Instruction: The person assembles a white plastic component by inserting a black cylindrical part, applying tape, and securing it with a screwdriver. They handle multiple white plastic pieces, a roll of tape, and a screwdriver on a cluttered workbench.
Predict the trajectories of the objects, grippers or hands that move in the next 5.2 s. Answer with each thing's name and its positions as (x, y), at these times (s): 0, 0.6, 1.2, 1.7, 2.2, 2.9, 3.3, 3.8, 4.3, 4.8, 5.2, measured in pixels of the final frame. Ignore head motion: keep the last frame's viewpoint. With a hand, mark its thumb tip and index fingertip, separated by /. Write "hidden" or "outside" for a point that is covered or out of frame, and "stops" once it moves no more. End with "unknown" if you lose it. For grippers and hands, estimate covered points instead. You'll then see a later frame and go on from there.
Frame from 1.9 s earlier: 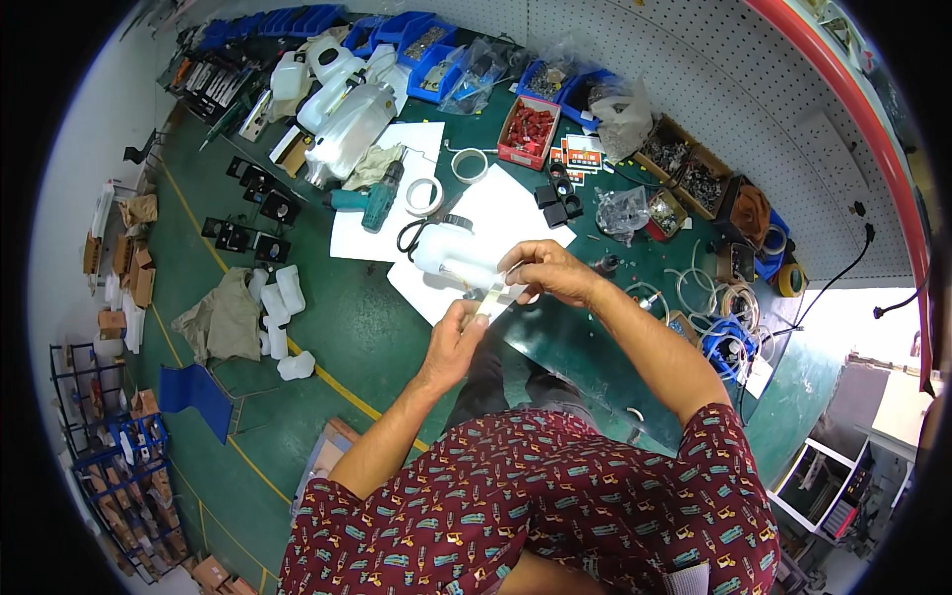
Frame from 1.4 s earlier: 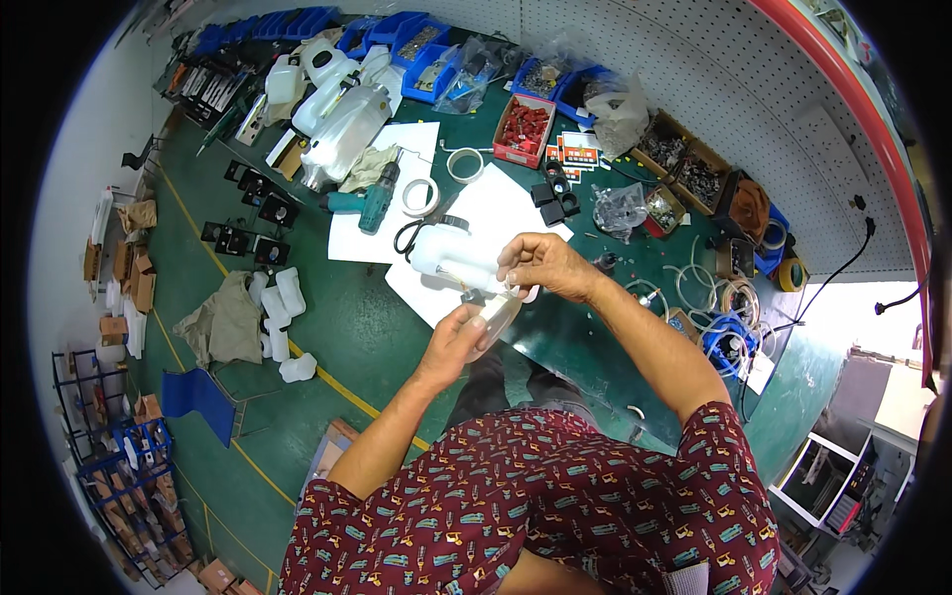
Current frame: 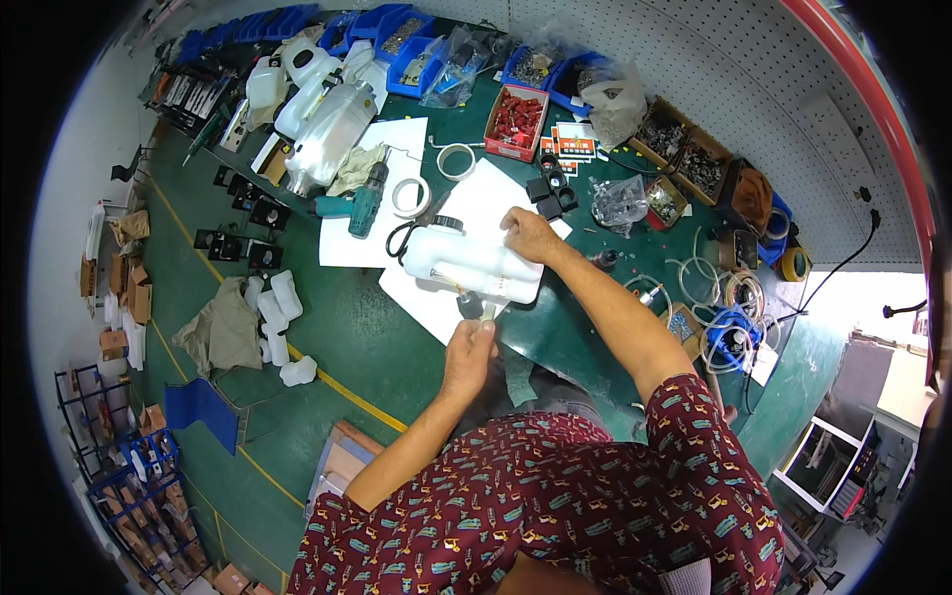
roll of pale tape: (485, 330) (486, 331) (457, 313) (460, 300) (468, 312) (494, 328) (492, 328) (498, 326) stops
small black block: (470, 305) (470, 305) (476, 311) (498, 301) (506, 285) (508, 280) (506, 281) (506, 279) stops
left hand: (488, 324)/(489, 334) (494, 324)/(492, 334) (471, 298)/(467, 317) (471, 287)/(465, 305) (479, 295)/(471, 315) (499, 314)/(498, 328) (498, 313)/(498, 327) (504, 313)/(501, 326) (512, 317)/(508, 328) stops
right hand: (508, 238)/(504, 229) (520, 281)/(503, 239) (453, 322)/(479, 304) (492, 315)/(509, 294) (508, 283)/(523, 275) (514, 282)/(531, 263) (513, 278)/(525, 264) (515, 287)/(520, 269) (520, 282)/(518, 255) stops

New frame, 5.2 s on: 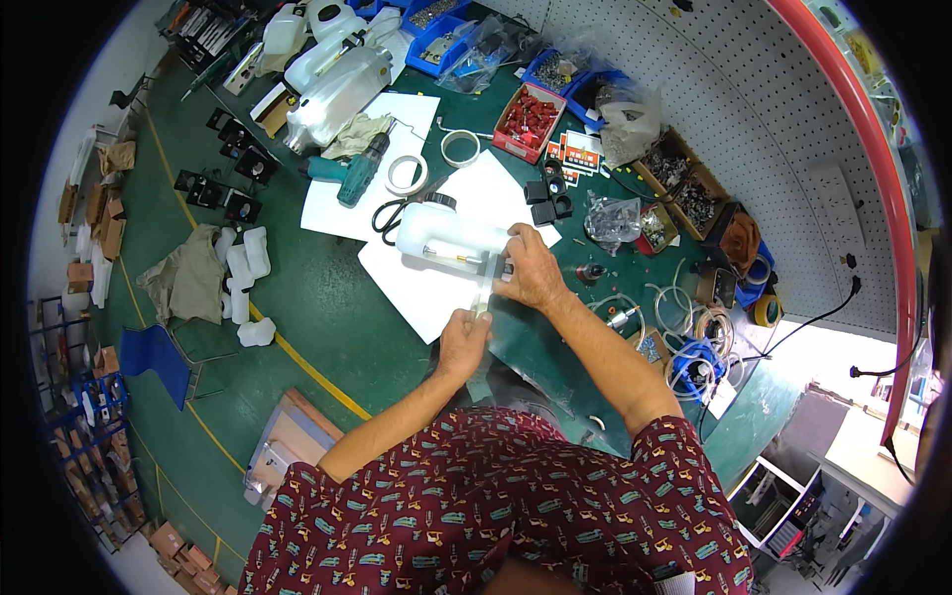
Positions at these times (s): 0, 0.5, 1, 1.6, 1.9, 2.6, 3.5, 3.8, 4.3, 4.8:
white plastic tank with black cap: (460, 241) (455, 240) (448, 241) (448, 239) (450, 236) (460, 246) (458, 283) (466, 280) (458, 257) (464, 266)
roll of pale tape: (479, 324) (471, 337) (472, 324) (470, 321) (472, 326) (446, 327) (508, 181) (521, 178) (520, 296) (479, 376)
small black block: (497, 268) (498, 265) (493, 265) (488, 265) (488, 259) (509, 248) (487, 309) (500, 302) (499, 297) (498, 291)
left hand: (487, 316)/(479, 324) (484, 301)/(481, 322) (494, 279)/(489, 298) (488, 282)/(491, 299) (494, 285)/(495, 304) (471, 308)/(470, 330) (529, 158)/(533, 165) (536, 163)/(539, 169) (519, 279)/(529, 272) (474, 376)/(483, 368)
right hand: (499, 279)/(511, 254) (498, 279)/(505, 247) (493, 281)/(496, 234) (498, 276)/(497, 214) (498, 269)/(500, 211) (511, 272)/(514, 226) (499, 319)/(486, 265) (498, 315)/(507, 257) (496, 301)/(511, 249) (496, 304)/(512, 247)

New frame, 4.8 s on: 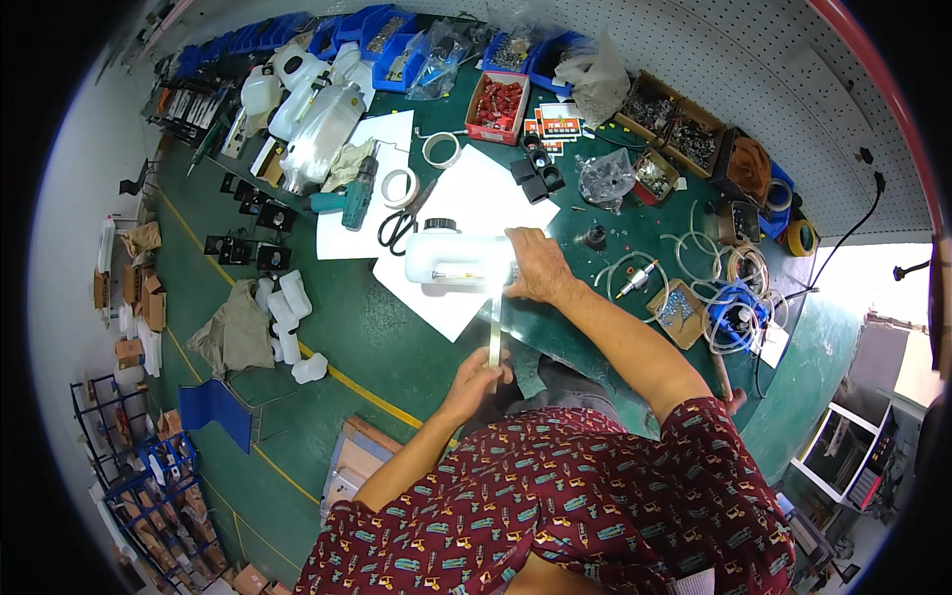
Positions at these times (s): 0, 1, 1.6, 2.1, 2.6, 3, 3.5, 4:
roll of pale tape: (494, 361) (517, 347) (503, 360) (503, 352) (507, 348) (600, 342) (591, 342) (591, 342)
black-handled scissors: (405, 222) (408, 223) (386, 215) (448, 297) (458, 286) (449, 298) (412, 205) (426, 201)
left hand: (496, 363)/(506, 355) (401, 249)/(395, 241) (381, 241)/(378, 230) (435, 317)/(442, 310) (448, 307)/(450, 301) (436, 316)/(444, 317) (408, 231)/(397, 220) (422, 216)/(421, 200)
right hand: (509, 290)/(511, 230) (516, 326)/(509, 337) (505, 328)/(499, 340) (505, 326)/(498, 335) (513, 333)/(505, 343) (566, 340)/(580, 340) (506, 296)/(521, 278) (539, 297)/(551, 280)

